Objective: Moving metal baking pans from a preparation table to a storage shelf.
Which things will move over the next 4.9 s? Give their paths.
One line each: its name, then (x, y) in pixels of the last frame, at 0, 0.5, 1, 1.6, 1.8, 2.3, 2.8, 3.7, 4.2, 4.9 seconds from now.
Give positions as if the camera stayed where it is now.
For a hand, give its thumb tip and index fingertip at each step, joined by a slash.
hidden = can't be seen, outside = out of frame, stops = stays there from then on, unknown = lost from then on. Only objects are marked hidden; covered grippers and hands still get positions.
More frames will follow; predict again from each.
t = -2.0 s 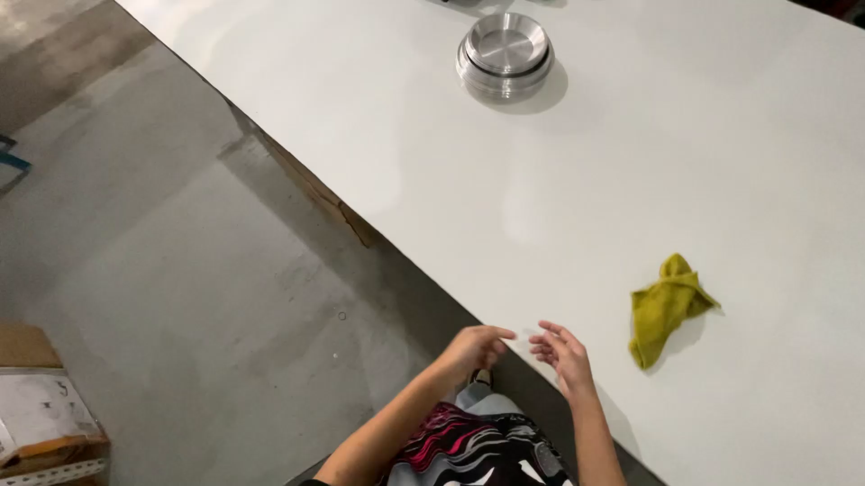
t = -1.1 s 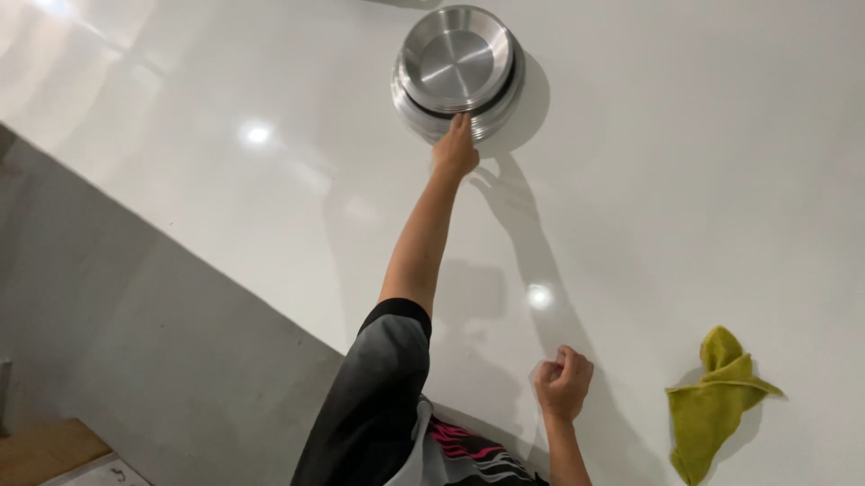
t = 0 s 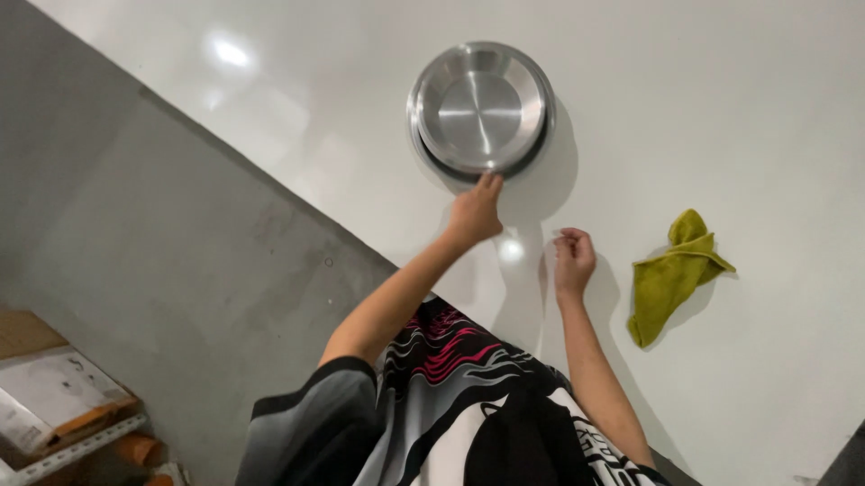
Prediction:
stack of smaller metal pie pans: (480, 109) (508, 261) (523, 261) (560, 263) (576, 283) (729, 391) (742, 402) (660, 352) stops
large metal pie pan: (481, 116) (511, 260) (520, 260) (534, 257) (526, 245) (525, 250) (523, 253) (307, 294) (236, 327) (288, 255)
yellow-green cloth: (674, 275) (674, 275) (674, 275) (674, 275) (674, 275) (674, 275) (674, 275) (608, 257) (331, 158) (719, 229)
left hand: (487, 221)/(495, 179) (525, 376)/(533, 331) (444, 256)/(450, 244) (450, 250)/(446, 239) (457, 255)/(454, 248) (464, 265)/(448, 248) (461, 266)/(438, 244) (271, 364)/(262, 357) (222, 396)/(213, 397) (247, 319)/(242, 312)
right hand: (560, 239)/(561, 234) (595, 268)/(592, 263) (550, 278)/(597, 257) (562, 297)/(580, 279) (584, 319)/(593, 298) (735, 449)/(737, 432) (745, 452)/(757, 455) (567, 279)/(589, 259) (329, 196)/(309, 178) (688, 222)/(708, 203)

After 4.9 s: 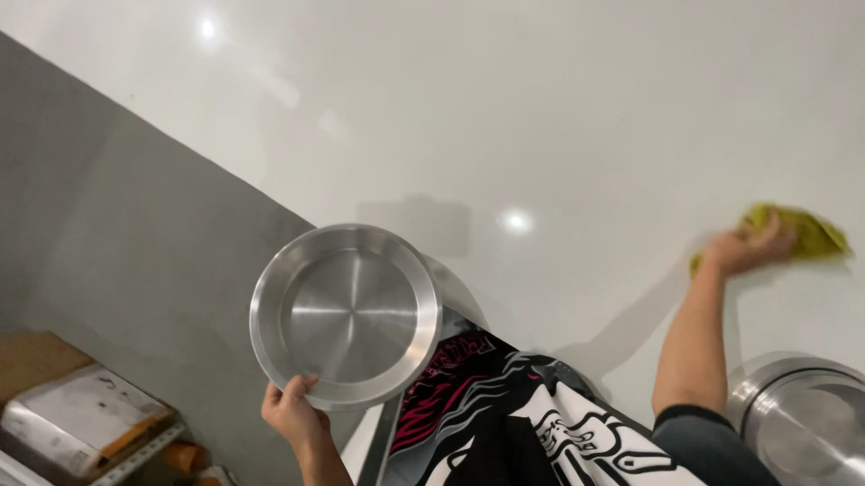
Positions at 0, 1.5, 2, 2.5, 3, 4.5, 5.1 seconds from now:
large metal pie pan: (346, 315) (500, 286) (486, 300) (487, 300) (488, 302) outside outside
yellow-green cloth: (787, 236) (626, 184) (626, 184) (626, 184) (626, 184) hidden hidden
left hand: (307, 382)/(301, 374) (433, 294)/(428, 288) (448, 331)/(427, 317) (461, 333)/(422, 315) (460, 332)/(421, 311) outside outside
right hand: (754, 231)/(779, 212) (570, 268)/(577, 246) (556, 268)/(570, 250) (555, 260)/(572, 244) (556, 253)/(579, 236) outside outside

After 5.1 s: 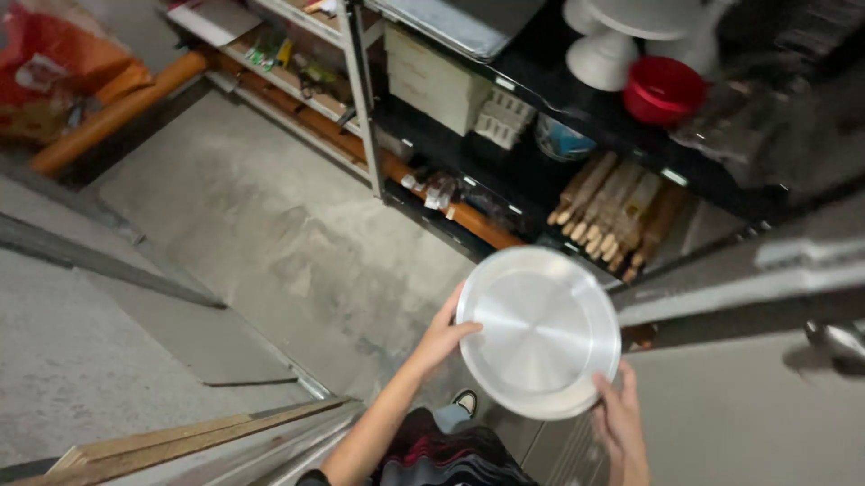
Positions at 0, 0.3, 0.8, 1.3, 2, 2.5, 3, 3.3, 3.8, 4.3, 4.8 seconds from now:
large metal pie pan: (538, 332) (497, 228) outside outside outside outside outside outside outside outside outside
left hand: (480, 326)/(467, 280) (449, 278)/(438, 259) (399, 33)/(406, 34) outside outside outside (436, 162)/(442, 166) (447, 149)/(459, 151) outside outside (505, 6)/(529, 7)
right hand: (597, 380)/(608, 365) (555, 270)/(567, 255) (516, 58)/(519, 54) (533, 67)/(541, 65) (536, 69)/(544, 65) (535, 77)/(546, 72) (491, 161)/(490, 158) (520, 236)/(521, 236) (528, 333)/(519, 330) (496, 186)/(496, 183) (487, 216)/(489, 214)

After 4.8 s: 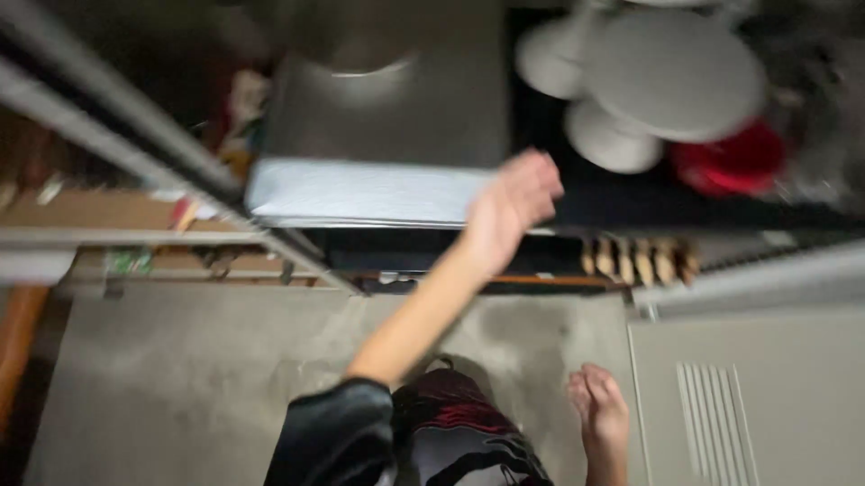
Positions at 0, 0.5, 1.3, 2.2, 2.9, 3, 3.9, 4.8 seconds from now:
left hand: (513, 174)/(538, 156) outside outside outside outside outside outside outside
right hand: (594, 378)/(587, 367) outside outside outside outside outside outside outside

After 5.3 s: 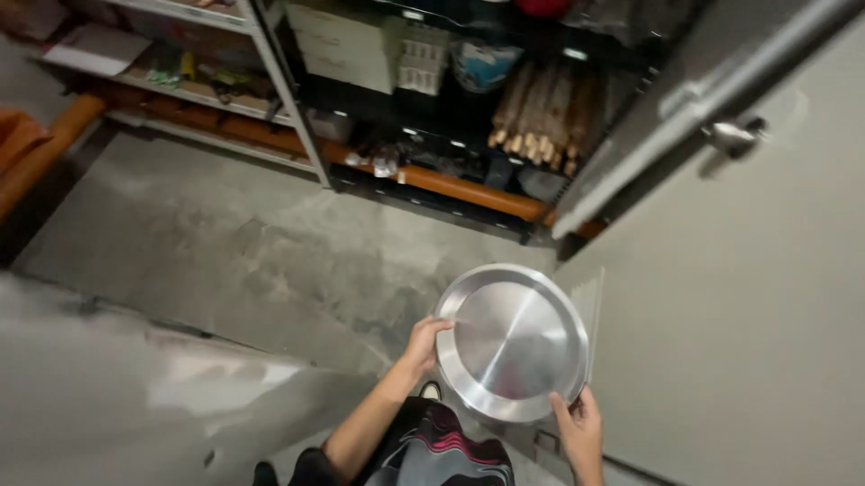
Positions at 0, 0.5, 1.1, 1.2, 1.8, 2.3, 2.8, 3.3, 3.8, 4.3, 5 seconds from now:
large metal pie pan: (511, 342) (477, 226) outside outside outside outside outside hidden hidden hidden hidden
left hand: (450, 323)/(454, 319) (434, 242)/(436, 233) outside outside outside outside outside (456, 151)/(461, 152) (552, 227)/(553, 234) (523, 435)/(516, 441) outside
right hand: (556, 396)/(562, 386) (519, 261)/(526, 248) (445, 84)/(438, 84) (442, 98)/(436, 98) (463, 126)/(461, 125) (443, 114)/(440, 118) (426, 112)/(424, 112) (491, 191)/(491, 189) (533, 296)/(536, 294) (532, 477)/(538, 476) outside

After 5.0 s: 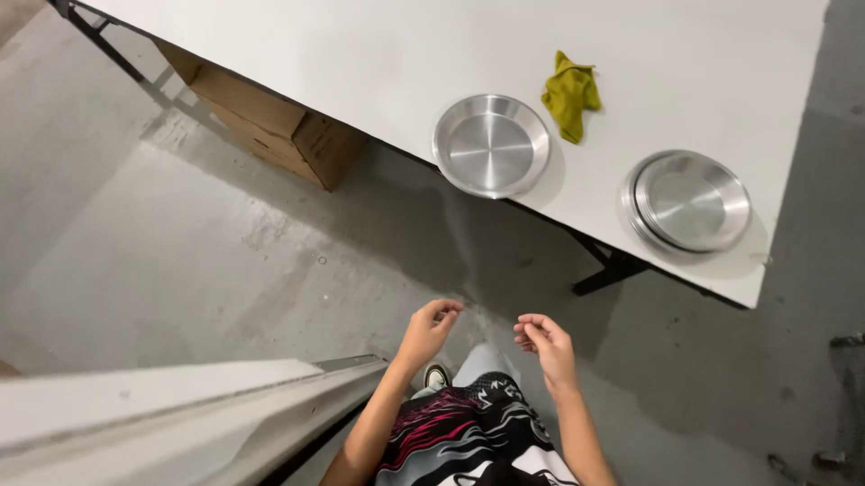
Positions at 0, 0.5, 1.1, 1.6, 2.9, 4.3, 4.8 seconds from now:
large metal pie pan: (491, 146) (491, 146) (488, 149) (503, 143) (448, 192) outside outside
left hand: (455, 312)/(458, 307) (444, 190)/(441, 180) (458, 158)/(425, 157) (474, 150)/(438, 152) (413, 245)/(395, 239) outside outside
right hand: (530, 323)/(522, 317) (548, 164)/(544, 161) (521, 137)/(530, 124) (531, 135)/(553, 121) (483, 142)/(478, 135) outside outside

